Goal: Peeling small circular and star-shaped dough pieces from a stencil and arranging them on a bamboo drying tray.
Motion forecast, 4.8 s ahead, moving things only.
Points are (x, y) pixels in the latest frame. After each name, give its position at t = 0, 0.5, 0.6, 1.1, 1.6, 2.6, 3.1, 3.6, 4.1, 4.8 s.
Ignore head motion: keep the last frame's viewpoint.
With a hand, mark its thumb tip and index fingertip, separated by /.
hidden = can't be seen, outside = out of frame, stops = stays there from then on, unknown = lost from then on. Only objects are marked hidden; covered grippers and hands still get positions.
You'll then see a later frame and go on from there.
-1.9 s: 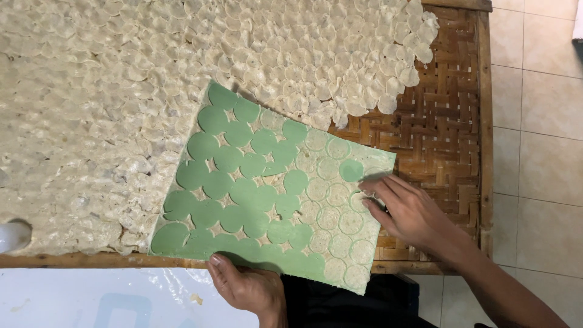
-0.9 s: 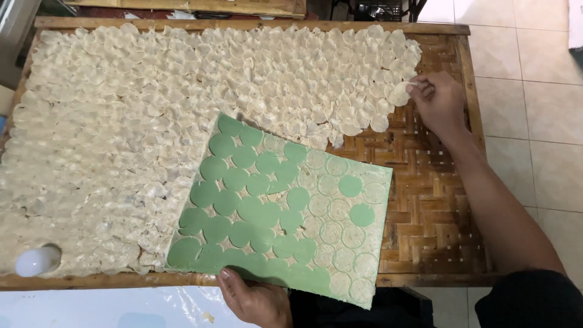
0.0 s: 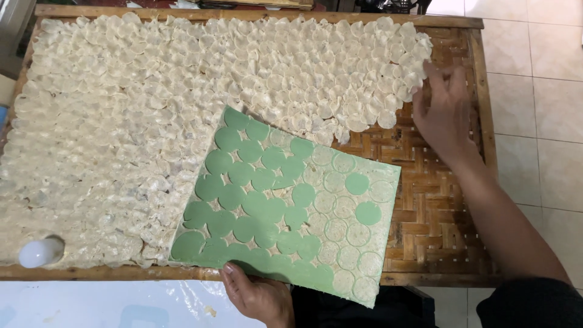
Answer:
round dough piece: (334, 181) (334, 181) (334, 181) (333, 183) (337, 183) (424, 28) (424, 28) (419, 31) stops
right hand: (419, 86)/(424, 61) (349, 186)/(331, 173) (348, 186)/(331, 176) (344, 185)/(337, 181) (343, 187)/(337, 182) (427, 29)/(430, 27) (435, 29)/(433, 27) (435, 30)/(435, 10) (338, 157)/(325, 149) (319, 176)/(315, 173)

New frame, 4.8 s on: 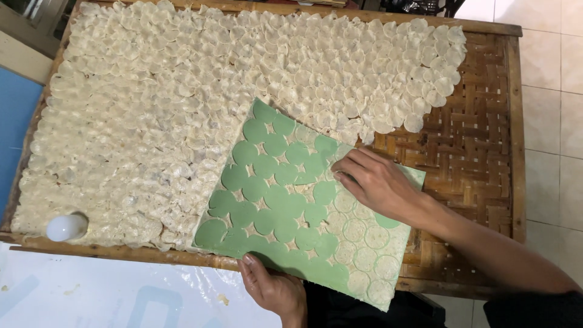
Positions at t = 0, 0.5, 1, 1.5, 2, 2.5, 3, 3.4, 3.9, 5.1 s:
round dough piece: (335, 175) (336, 175) (336, 171) (357, 144) (450, 58) (472, 34) (482, 31) stops
right hand: (342, 175)/(338, 172) (339, 180)/(338, 177) (344, 173)/(342, 168) (366, 145)/(363, 138) (453, 56)/(456, 52) (474, 32)/(477, 31) (483, 35)/(491, 16) (388, 150)/(381, 141) (373, 166)/(370, 156) (373, 163)/(372, 156)

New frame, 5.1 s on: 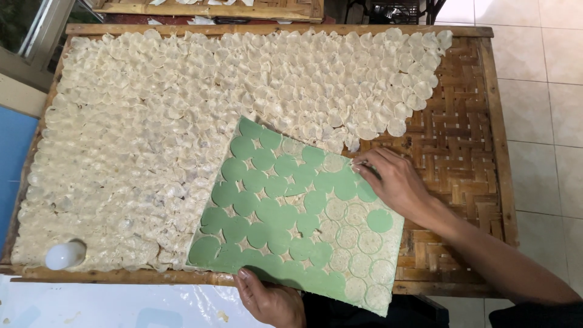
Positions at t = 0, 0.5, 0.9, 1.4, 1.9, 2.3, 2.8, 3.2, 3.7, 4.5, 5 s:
round dough piece: (357, 167) (416, 103) (444, 53) stops
round dough piece: (333, 163) (333, 163) (333, 163) (333, 163) (333, 163) (333, 163) (332, 161) (343, 151) (413, 92) (443, 63) (445, 64)
left hand: (242, 275)/(245, 255) (240, 277)/(242, 255) (241, 275)/(242, 256) (243, 274)/(243, 256) (241, 275)/(241, 253) (242, 274)/(246, 255) (242, 274)/(247, 257) (243, 274)/(248, 256) (242, 275)/(242, 252) (242, 272)/(243, 249) (250, 266)/(240, 249)
right hand: (359, 168)/(358, 162) (423, 100)/(423, 95) (450, 51)/(454, 45) (452, 47)/(459, 38) (437, 60)/(443, 45) (339, 171)/(339, 163) (340, 174)/(333, 164) (347, 155)/(341, 147) (423, 84)/(423, 83) (453, 63)/(454, 47) (448, 62)/(452, 57)

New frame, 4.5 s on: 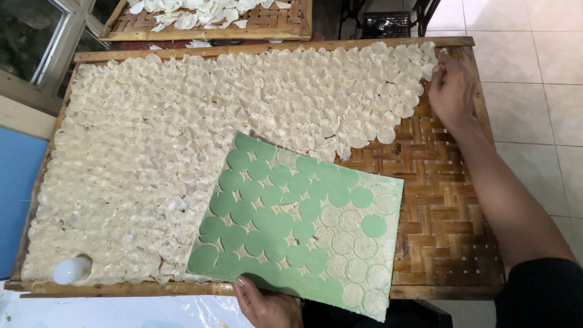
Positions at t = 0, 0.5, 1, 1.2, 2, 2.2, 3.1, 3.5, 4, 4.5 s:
green stencil sheet: (296, 225) (296, 225) (298, 226) (297, 225) (298, 226) (298, 224) (332, 233) stops
round dough piece: (432, 71) (433, 73) (435, 73) (432, 72) (429, 78) (420, 71) stops
round dough piece: (331, 216) (331, 216) (331, 216) (331, 216) (331, 216) (331, 216) (331, 216) (331, 216) (347, 215) (342, 219)
left hand: (240, 282)/(241, 259) (248, 275)/(238, 259) (250, 275)/(238, 258) (251, 274)/(239, 259) (252, 275)/(241, 259) (261, 273)/(241, 254) (337, 298)/(336, 285) (338, 296)/(334, 284) (334, 295)/(332, 284) (332, 294)/(333, 285)
right hand: (442, 70)/(442, 55) (438, 70)/(441, 65) (450, 61)/(448, 56) (439, 65)/(442, 63) (437, 80)/(438, 72) (442, 77)/(444, 69) (374, 214)/(360, 201) (366, 216)/(365, 210) (366, 204)/(361, 197) (363, 222)/(356, 210)

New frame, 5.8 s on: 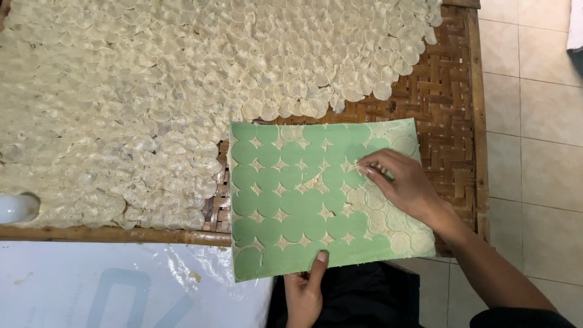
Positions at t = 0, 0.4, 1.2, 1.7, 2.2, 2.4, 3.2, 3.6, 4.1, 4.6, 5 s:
round dough piece: (362, 169) (423, 75) (450, 11) (457, 9) hidden hidden hidden hidden hidden hidden hidden
round dough piece: (395, 168) (395, 168) (395, 168) (395, 168) (395, 168) (395, 168) (395, 168) (391, 170) (417, 142) (434, 51) (433, 41)
left hand: (323, 258)/(321, 248) (322, 257)/(313, 240) (322, 256)/(309, 236) (321, 254)/(312, 237) (321, 257)/(310, 240) (322, 257)/(310, 241) (324, 255)/(322, 243) (325, 257)/(322, 243) (324, 256)/(318, 242) (319, 259)/(305, 241) (320, 258)/(305, 240)
right hand: (365, 173)/(362, 166) (420, 80)/(420, 73) (441, 23)/(451, 13) (457, 16)/(458, 4) (409, 149)/(401, 139) (405, 178)/(403, 164) (394, 183)/(395, 168) (388, 177)/(398, 170) (416, 151)/(433, 128) (437, 52)/(443, 38) (434, 38)/(436, 37)

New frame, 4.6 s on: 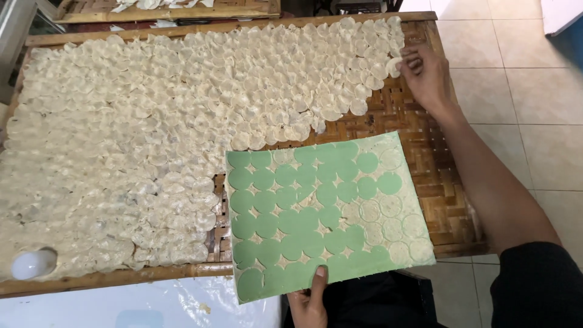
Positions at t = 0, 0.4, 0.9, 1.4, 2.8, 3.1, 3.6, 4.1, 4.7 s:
green stencil sheet: (324, 212) (325, 212) (322, 210) (322, 207) (326, 209) (327, 208) (324, 206) (304, 211) (308, 209)
round dough piece: (370, 210) (370, 210) (370, 210) (372, 205) (395, 111) (403, 68) (391, 68) stops
left hand: (321, 275)/(306, 259) (322, 274)/(307, 258) (322, 271)/(317, 259) (321, 268)/(321, 261) (321, 270)/(317, 260) (322, 269)/(316, 257) (321, 266)/(322, 264) (312, 271)/(298, 253) (313, 270)/(303, 256)
right hand: (401, 65)/(403, 53) (397, 54)/(398, 52) (392, 107)/(389, 95) (385, 211)/(371, 198) (401, 108)/(399, 104) (401, 69)/(402, 68) (402, 69)/(409, 43) (384, 187)/(367, 173) (381, 194)/(377, 189)

